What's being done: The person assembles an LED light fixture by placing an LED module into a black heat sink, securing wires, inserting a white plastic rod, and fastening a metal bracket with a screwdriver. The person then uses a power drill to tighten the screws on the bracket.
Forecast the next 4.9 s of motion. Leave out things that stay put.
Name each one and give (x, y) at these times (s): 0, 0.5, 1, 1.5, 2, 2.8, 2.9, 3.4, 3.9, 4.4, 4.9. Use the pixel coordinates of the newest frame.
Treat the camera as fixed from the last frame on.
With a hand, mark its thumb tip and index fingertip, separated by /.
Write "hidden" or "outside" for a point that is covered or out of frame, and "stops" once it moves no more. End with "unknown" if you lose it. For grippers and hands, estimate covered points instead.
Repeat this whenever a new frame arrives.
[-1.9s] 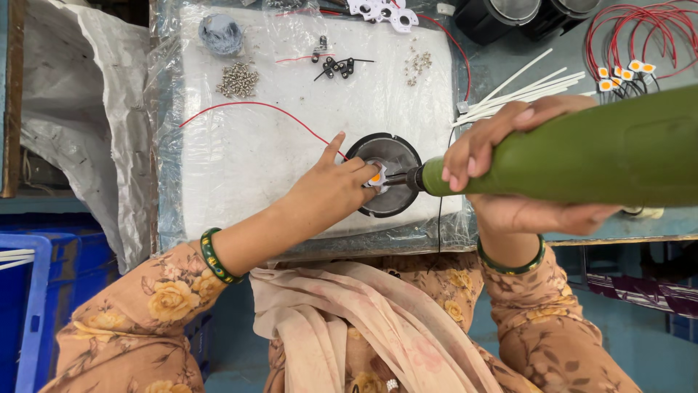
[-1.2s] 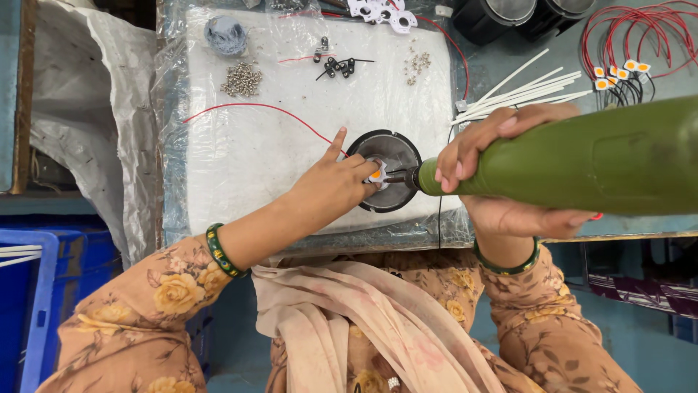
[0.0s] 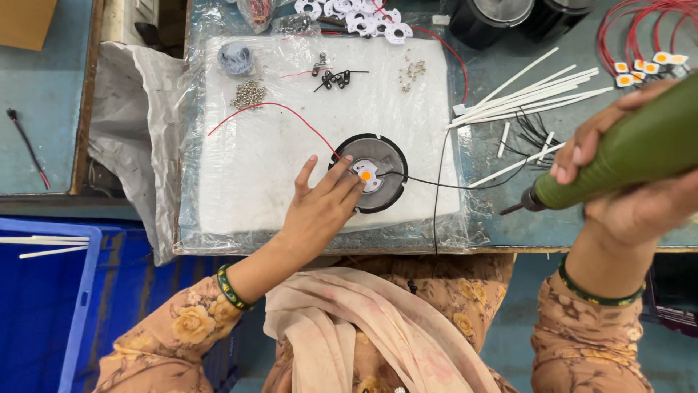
green electric screwdriver: (633, 147) (621, 114) (686, 182) (658, 162) (632, 161) (555, 160) (500, 129) (402, 123) (395, 135) (355, 127) (381, 146)
black finned heat sink: (369, 172) (356, 173) (356, 173) (356, 173) (356, 173) (356, 173) (354, 183) (355, 187) (355, 190) stops
white LED module with yellow chip: (365, 175) (354, 177) (354, 177) (354, 177) (354, 177) (354, 177) (354, 177) (351, 193) stops
left hand: (349, 210)/(358, 185) (364, 156)/(368, 128) (401, 75)/(401, 72) (376, 123)/(372, 118) (340, 159)/(339, 162) (350, 243)/(287, 159) (357, 241)/(295, 163) (348, 229)/(326, 177) (346, 234)/(323, 181) (349, 232)/(300, 178) (351, 247)/(310, 200)
right hand: outside/(616, 130) (690, 153)/(584, 104) outside/(636, 169) (684, 221)/(604, 157) (661, 217)/(582, 146) (693, 218)/(568, 89) (613, 184)/(496, 65) (479, 167)/(374, 94) (462, 179)/(367, 103) (370, 176)/(322, 112) (444, 162)/(363, 103)

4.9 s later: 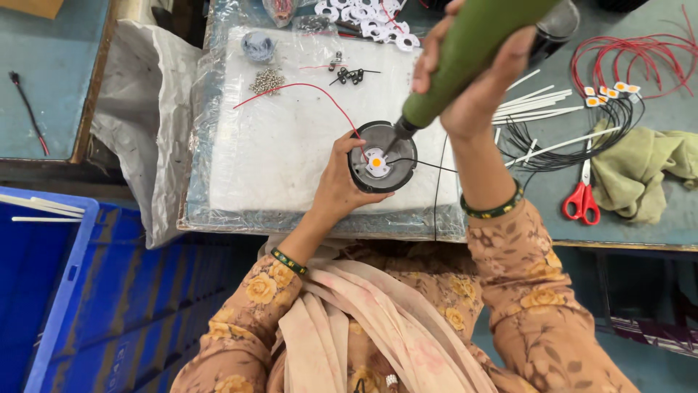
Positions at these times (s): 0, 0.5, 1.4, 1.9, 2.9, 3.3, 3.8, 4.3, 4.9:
green electric screwdriver: (469, 49) (568, 56) (537, 58) (513, 77) (509, 52) (519, 14) outside hidden hidden
black finned heat sink: (382, 157) (390, 152) (388, 152) (387, 149) (379, 153) (381, 150) (373, 130) (383, 138) (383, 138)
red and black lead wires: (311, 85) (311, 85) (311, 85) (311, 85) (311, 85) (311, 85) (414, 169) (407, 165) (254, 136)
left hand: (389, 193)/(360, 141) (397, 186)/(379, 141) (395, 187)/(377, 141) (390, 182)/(375, 136) (384, 192)/(362, 140) (381, 167)/(357, 113) (417, 161)/(418, 146) (404, 152)/(405, 154) (334, 124)/(341, 128)
right hand: (537, 44)/(450, 20) (612, 99)/(518, 56) (572, 93)/(500, 48) (502, 92)/(512, 49) (526, 76)/(492, 34) outside outside outside (386, 131)/(363, 113)

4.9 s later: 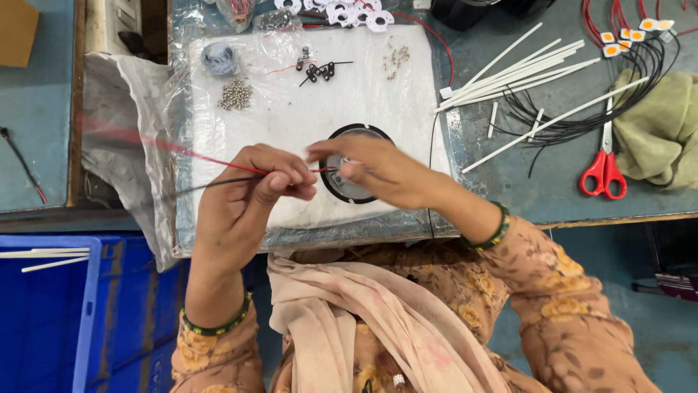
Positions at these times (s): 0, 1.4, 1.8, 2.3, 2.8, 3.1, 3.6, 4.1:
black finned heat sink: (357, 164) (357, 164) (357, 164) (356, 163) (352, 161) (355, 161) (390, 163) (432, 156)
red and black lead wires: (234, 171) (359, 174) (368, 173) (444, 152) (444, 149) (438, 155) (433, 207) hidden
left hand: (279, 177)/(291, 176) (329, 171)/(343, 172) (326, 172)/(329, 170) (342, 226)/(315, 156) (338, 224)/(312, 154) (342, 224)/(312, 152) (390, 205)/(353, 140) (394, 167)/(397, 145)
right hand: (339, 170)/(320, 148) (359, 173)/(359, 164) (360, 171)/(360, 163) (348, 189)/(348, 183) (350, 189)/(347, 180) (345, 185)/(342, 178) (415, 183)/(402, 173) (443, 161)/(454, 159)

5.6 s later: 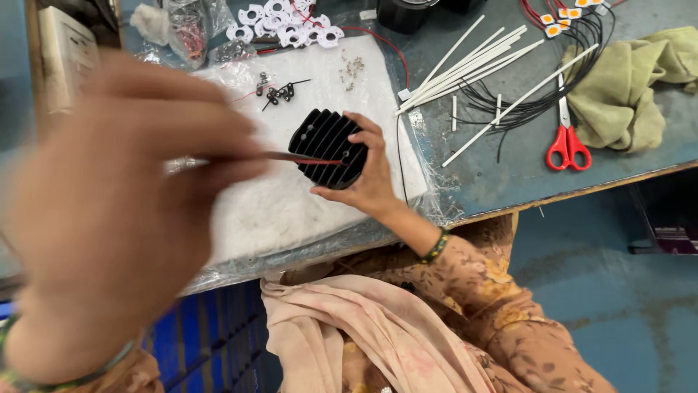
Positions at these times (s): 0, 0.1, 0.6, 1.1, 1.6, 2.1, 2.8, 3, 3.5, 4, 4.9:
red and black lead wires: (289, 158) (300, 144) (333, 103) (282, 162) (352, 151) (258, 160) (261, 164) (271, 163) (427, 106) (504, 142) (482, 138)
long white plastic sleeve: hidden hidden hidden hidden hidden hidden (439, 59) (506, 7) (566, 8) (676, 18) outside
left hand: (262, 159)/(239, 141) (342, 177)/(344, 150) (313, 130)/(282, 68) (337, 181)/(337, 173) (340, 164)/(349, 167) (294, 187)/(312, 177) (301, 202)/(319, 191) (310, 187)/(316, 180) (415, 130)/(430, 103) (470, 160)/(485, 141) (469, 150)/(483, 130)
right hand: (313, 191)/(351, 137) (314, 193)/(328, 152) (345, 158)/(342, 149) (326, 172)/(320, 165) (504, 73)/(496, 65) (444, 96)/(431, 81) (446, 47)/(447, 41) (488, 23)/(499, 10) (504, 50)/(494, 49) outside/(658, 18) (616, 89)/(592, 81)

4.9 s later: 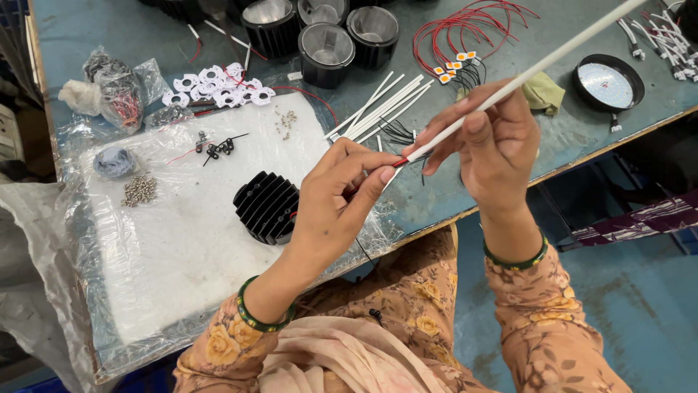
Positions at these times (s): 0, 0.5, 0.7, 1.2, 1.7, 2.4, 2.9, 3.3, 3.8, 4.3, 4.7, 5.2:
red and black lead wires: (397, 164) (354, 184) (339, 186) (297, 205) (272, 63) (242, 94) (247, 94) (243, 112) (262, 125) (302, 120) (287, 118) (131, 90)
long white plastic sleeve: (523, 79) (496, 120) (473, 114) (406, 106) (292, 139) (273, 163) (281, 164) (284, 171) (284, 175) (283, 174) (279, 172) (224, 158)
left hand: (389, 175)/(396, 157) (326, 196)/(314, 151) (308, 233)/(299, 207) (306, 211)/(300, 203) (257, 200)/(251, 178) (252, 135)/(251, 106) (250, 135)/(260, 113) (259, 144)/(256, 139) (258, 145)/(251, 137) (261, 128)/(237, 125) (237, 130)/(225, 127) (142, 88)/(149, 93)
right hand: (479, 115)/(466, 111) (417, 149)/(436, 141) (407, 140)/(425, 126) (304, 199)/(305, 184) (287, 215)/(294, 203) (296, 213)/(285, 205) (290, 210)/(302, 201) (291, 213)/(296, 197) (289, 211)/(304, 198) (290, 219)/(292, 206) (292, 221)/(290, 204) (295, 245)/(264, 208)

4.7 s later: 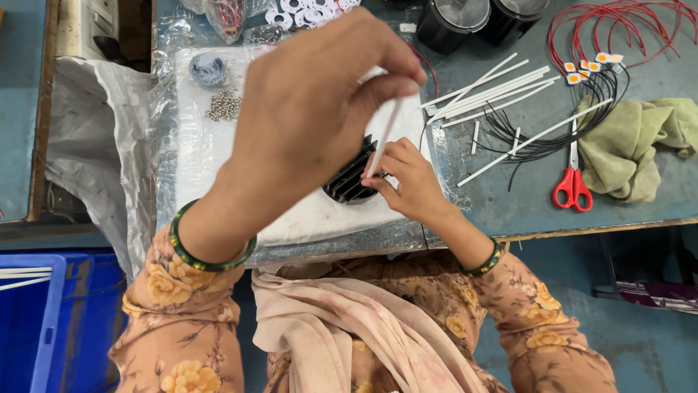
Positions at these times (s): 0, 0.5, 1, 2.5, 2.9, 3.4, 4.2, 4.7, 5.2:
black finned heat sink: (352, 172) (349, 162) (351, 167) (399, 184) (394, 180) (394, 181) (421, 167) stops
white LED module with yellow chip: hidden hidden hidden (399, 190) (391, 187) (390, 186) (410, 171) (410, 169) (405, 172)
red and black lead wires: (418, 79) outside (291, 36) (264, 175) (263, 175) (264, 176) (266, 170) (256, 157) (248, 164)
long white plastic sleeve: (385, 136) (320, 101) (333, 113) (300, 184) (302, 183) (304, 184) (329, 172) (330, 167) (322, 173)
left hand: (392, 83)/(386, 76) outside/(269, 6) (293, 9)/(308, 14) (390, 178)/(398, 167) (388, 180)/(392, 170) (373, 189)/(392, 164) (261, 143)/(266, 126) (282, 172)/(285, 171) (269, 176)/(271, 174)
right hand: (363, 187)/(368, 169) (360, 213)/(343, 165) (357, 204)/(333, 162) (441, 180)/(386, 176) (438, 179)/(382, 178) (438, 180)/(382, 178) (433, 167)/(381, 167) (435, 167)/(383, 163) (421, 168)/(376, 166)

